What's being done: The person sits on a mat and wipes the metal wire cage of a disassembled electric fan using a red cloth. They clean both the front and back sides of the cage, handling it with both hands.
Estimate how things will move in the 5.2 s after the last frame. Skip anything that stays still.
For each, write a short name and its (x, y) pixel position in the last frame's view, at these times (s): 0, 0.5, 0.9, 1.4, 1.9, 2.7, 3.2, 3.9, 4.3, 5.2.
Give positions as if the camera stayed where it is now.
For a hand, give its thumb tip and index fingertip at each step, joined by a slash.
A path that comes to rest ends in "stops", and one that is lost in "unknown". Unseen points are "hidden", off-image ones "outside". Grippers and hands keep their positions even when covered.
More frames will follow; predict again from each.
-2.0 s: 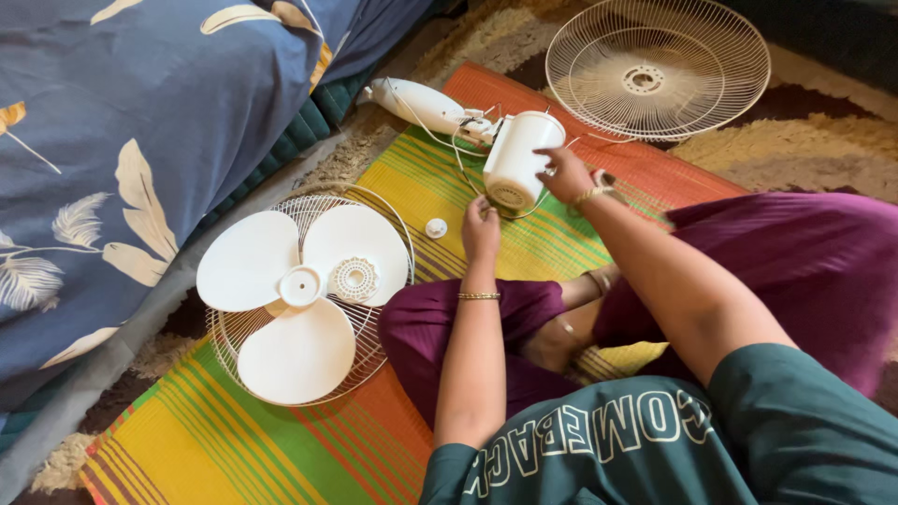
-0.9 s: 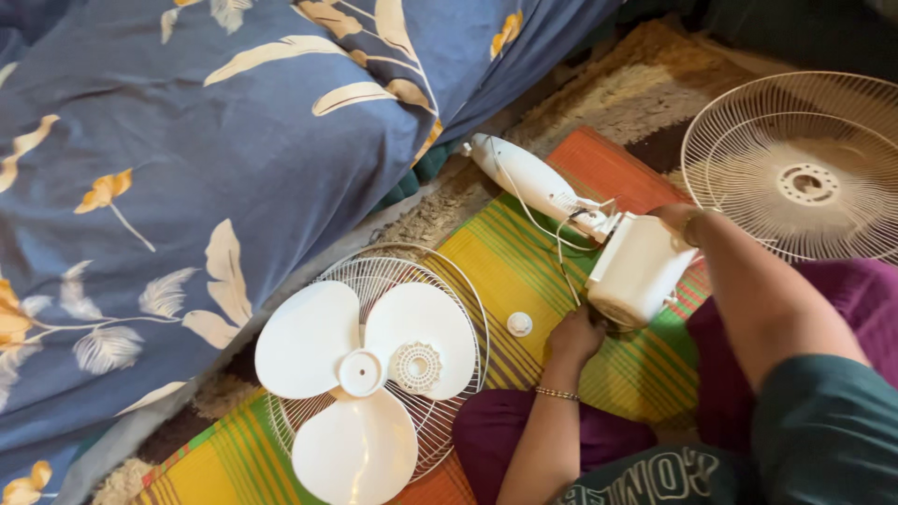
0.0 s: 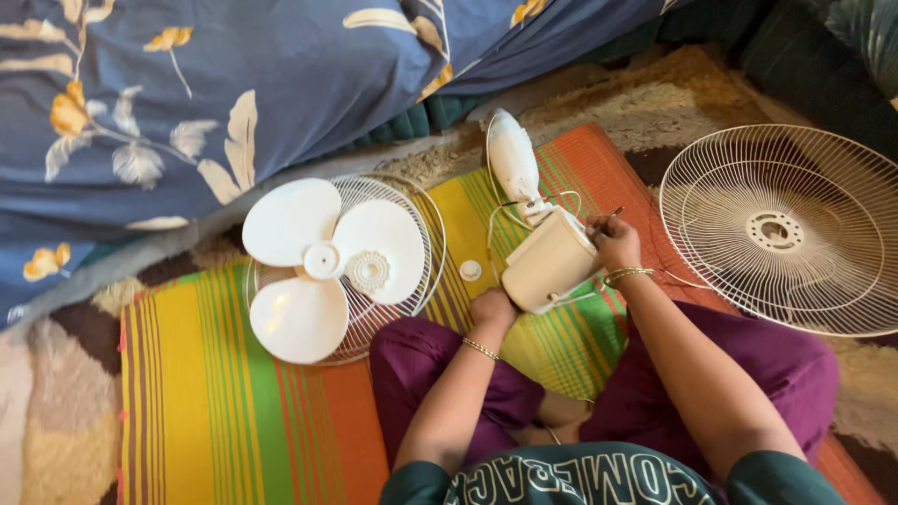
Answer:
white fan motor body with stand: (535, 209) (536, 215) (490, 219) (484, 221) (477, 202) (482, 192) (483, 191) (487, 200) (499, 210) (472, 205)
left hand: (514, 299)/(505, 296) (507, 295)/(505, 286) (479, 272)/(510, 274) (491, 273)/(513, 268) (491, 259)/(497, 238) (494, 251)/(495, 238) (481, 251)/(490, 237) (482, 270)/(502, 262) (526, 296)/(515, 267) (493, 289)/(492, 262)
right hand: (590, 229)/(588, 226) (585, 232)/(585, 227) (519, 308)/(515, 308) (520, 337)/(517, 333) (514, 322)/(506, 317) (519, 314)/(506, 298) (513, 304)/(498, 288) (530, 301)/(510, 295) (560, 305)/(541, 298) (522, 289)/(514, 291)

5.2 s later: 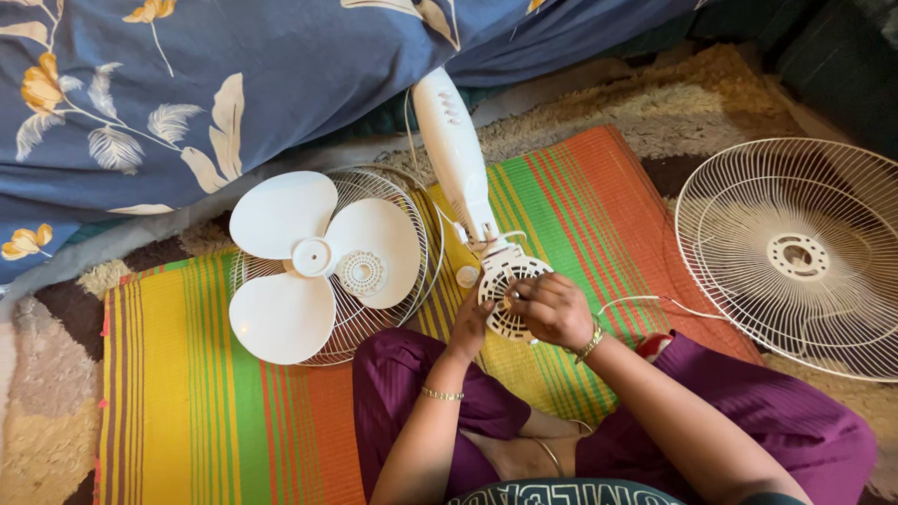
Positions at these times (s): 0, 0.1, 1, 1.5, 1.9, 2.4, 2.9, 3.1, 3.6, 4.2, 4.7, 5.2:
white fan motor body with stand: (473, 208) (467, 206) (469, 202) (469, 199) (465, 205) (470, 203) (469, 204) (470, 202) (470, 201) (470, 196) (474, 196) (471, 186)
red patterned cloth: (651, 345) (651, 345) (651, 345) (651, 345) (651, 345) (618, 347) (568, 243) (499, 249) (537, 289) (471, 243) (626, 335) (621, 347)
left hand: (492, 299)/(494, 267) (490, 293)/(487, 264) (483, 291)/(484, 264) (483, 285)/(474, 255) (470, 280)/(470, 250) (440, 264)/(448, 257) (488, 285)/(474, 248) (493, 285)/(474, 248) (492, 285)/(475, 247) (492, 288)/(476, 248) (491, 287)/(479, 244) (474, 284)/(467, 251)
right hand: (523, 302)/(514, 305) (519, 300)/(507, 300) (508, 297)/(497, 296) (513, 300)/(502, 296) (605, 245)/(602, 236) (609, 341)/(618, 329) (578, 227)/(587, 216) (502, 266)/(499, 247) (537, 300)/(533, 292) (489, 254)/(466, 263) (621, 326)/(613, 334) (675, 251)/(727, 215)

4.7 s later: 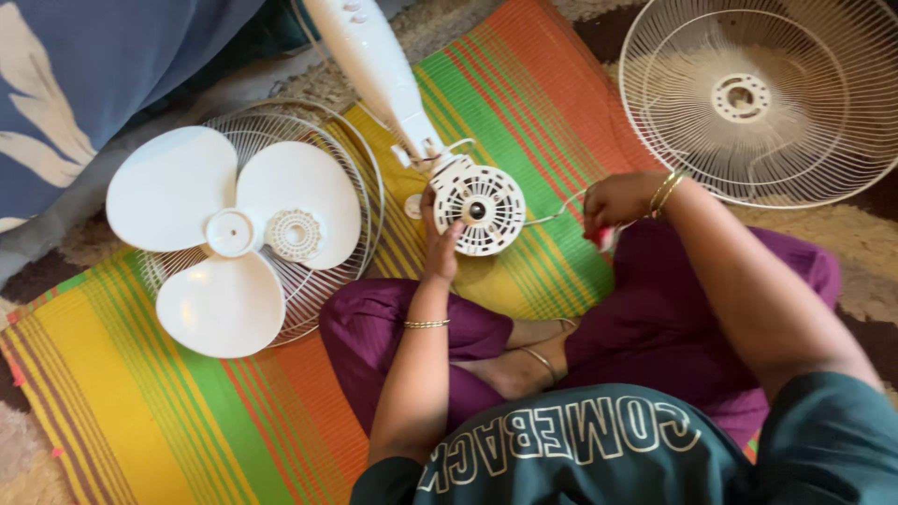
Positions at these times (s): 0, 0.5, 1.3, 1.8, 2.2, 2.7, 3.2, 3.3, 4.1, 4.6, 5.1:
white wire fan cage with hub hole: (749, 93) (764, 88) (763, 83) (679, 29) outside (591, 68) (589, 94) (589, 115) (748, 39) (583, 197) (494, 248)
red patterned cloth: (603, 236) (606, 257) stops
left hand: (459, 225)/(434, 182) (440, 226)/(424, 193) (411, 217)/(410, 190) (396, 217)/(399, 195) (359, 231)/(352, 209) (343, 215)/(325, 183) (307, 247)/(344, 233) (304, 249)/(336, 234) (486, 94)/(467, 57) (343, 190)/(403, 130) (291, 267)/(326, 210)
right hand: (599, 229)/(592, 239) (635, 137)/(682, 84) (649, 109)/(647, 94) (688, 91)/(703, 62) outside (848, 61)/(836, 51) (798, 77)/(765, 66) (820, 79)/(777, 57) outside (802, 71)/(696, 59) (685, 114)/(607, 106)

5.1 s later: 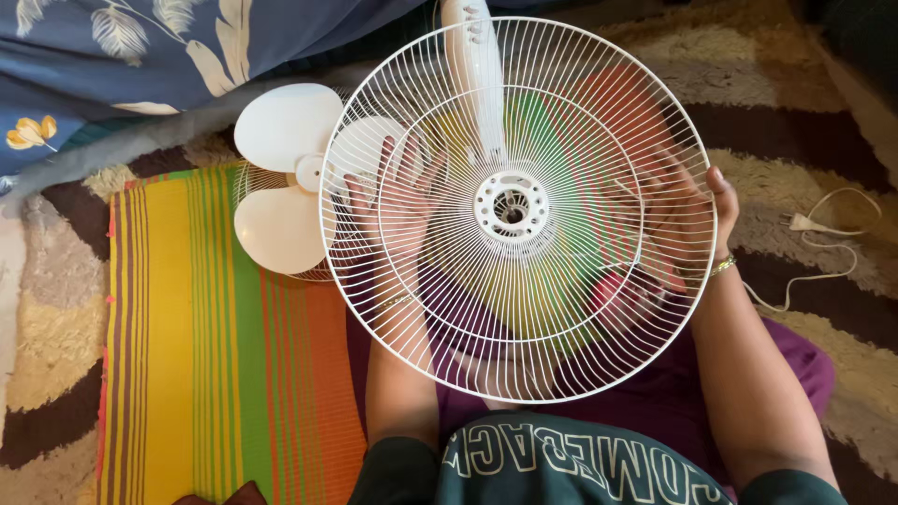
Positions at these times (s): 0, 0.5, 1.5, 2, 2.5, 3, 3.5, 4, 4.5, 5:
white wire fan cage with hub hole: (514, 208) (505, 213) (528, 212) (527, 213) (523, 214) (540, 213) (547, 204) (543, 204) (542, 209) (543, 214)
red patterned cloth: (622, 297) (622, 297) (622, 297) (622, 297) (622, 297) (622, 297) (615, 293) (672, 249) (764, 140) (600, 168)
left hand: (347, 188)/(391, 156) (384, 195)/(425, 173) (314, 198)/(341, 171) (521, 237)/(494, 165) (548, 232)/(541, 159) (561, 226)/(556, 161) (570, 214)/(562, 153) (568, 211)/(554, 153) (566, 221)/(561, 159) (568, 229)/(570, 165)
right hand: (714, 163)/(653, 146) (677, 174)/(632, 157) (697, 177)/(659, 153) (685, 175)/(660, 150) (710, 159)/(676, 162) (629, 189)/(629, 195) (629, 195)/(632, 196) (678, 196)/(679, 193) (796, 168)/(809, 175) (587, 219)/(606, 165)

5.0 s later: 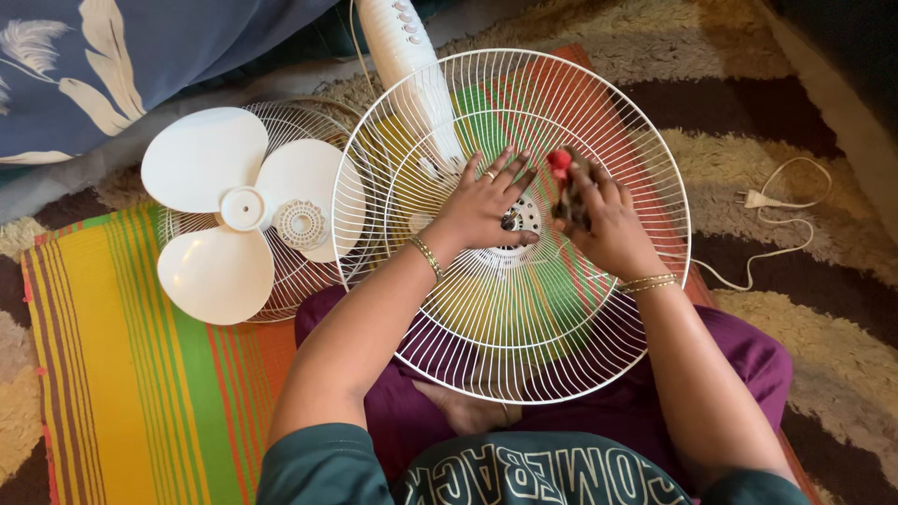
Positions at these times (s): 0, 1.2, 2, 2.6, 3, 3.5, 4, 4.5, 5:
red patterned cloth: (565, 180) (565, 182) (481, 61) (501, 110) (486, 134) (474, 154) (442, 65) (440, 12) (437, 67)
left hand: (540, 239)/(535, 167) (530, 238)/(516, 166) (531, 235)/(513, 165) (533, 241)/(515, 168) (527, 236)/(486, 156) (526, 232)/(476, 156) (521, 229)/(508, 163) (522, 227)/(514, 167) (520, 227)/(513, 170)
right hand: (559, 226)/(573, 166) (577, 217)/(580, 193) (526, 117)/(538, 83) (519, 150)/(527, 140) (509, 173)/(517, 170) (495, 206)/(502, 192) (475, 119)/(474, 101) (463, 106)/(449, 67) (472, 125)/(457, 118)

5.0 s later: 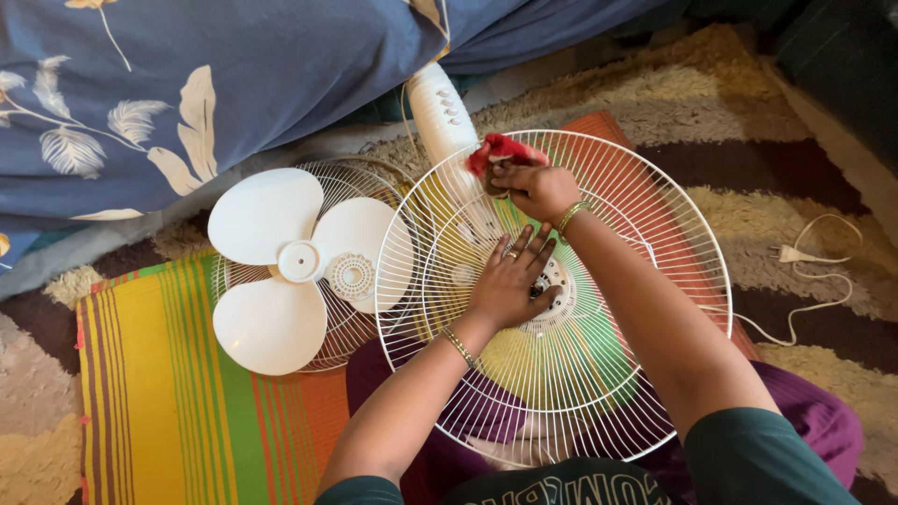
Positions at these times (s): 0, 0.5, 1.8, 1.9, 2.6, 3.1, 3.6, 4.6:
white fan motor body with stand: (467, 194) (467, 194) (467, 194) (467, 194) (467, 194) (467, 194) (494, 215) (525, 203)
white wire fan cage with hub hole: (544, 293) (545, 295) (541, 290) (542, 293) (509, 252) (271, 204) (328, 265) (342, 281)
red patterned cloth: (502, 159) (505, 218) (693, 266) (698, 273) (805, 251) (579, 327) (544, 350) (559, 359)
left hand: (559, 289)/(552, 235) (560, 286)/(551, 239) (402, 303)/(390, 293) (400, 305)/(392, 295) (301, 358)/(276, 329) (294, 369)/(255, 357) (316, 384)/(296, 368) (383, 351)/(319, 347)
right hand: (511, 191)/(496, 184) (529, 220)/(518, 209) (701, 237)/(696, 226) (707, 233)/(702, 224) (841, 213)/(816, 200) (571, 318)/(560, 280) (535, 325)/(541, 308) (564, 344)/(572, 328)

